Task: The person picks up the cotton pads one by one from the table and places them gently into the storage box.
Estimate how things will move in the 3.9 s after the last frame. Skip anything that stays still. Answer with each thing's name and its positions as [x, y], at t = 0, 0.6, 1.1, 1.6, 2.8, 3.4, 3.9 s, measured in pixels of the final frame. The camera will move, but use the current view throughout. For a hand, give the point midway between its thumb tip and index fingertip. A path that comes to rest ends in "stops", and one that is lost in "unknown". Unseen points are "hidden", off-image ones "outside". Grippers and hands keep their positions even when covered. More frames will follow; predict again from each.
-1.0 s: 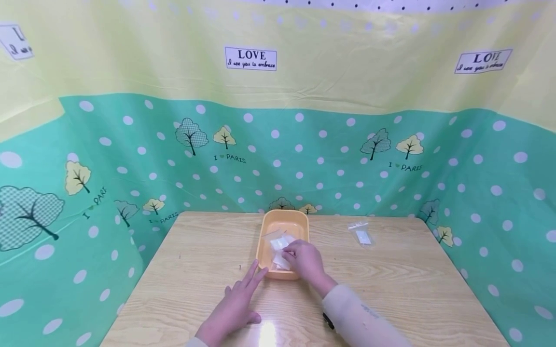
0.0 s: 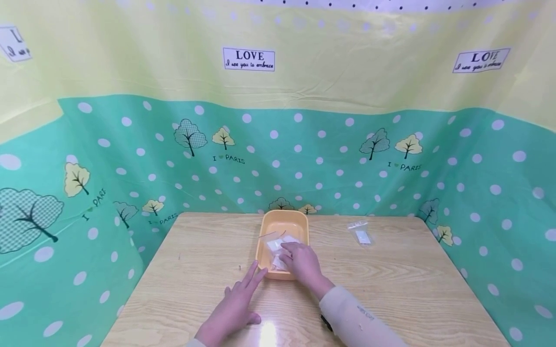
cotton pad in clear plastic bag: [275, 244] [276, 238] [280, 233] [280, 233] [280, 233] [280, 233] hidden
cotton pad in clear plastic bag: [361, 234] [361, 234] [361, 234] [359, 231] [362, 234] [355, 228] [285, 227]
right hand: [277, 252] [275, 257] [279, 247] [357, 238] [364, 252] [356, 239] [291, 238]

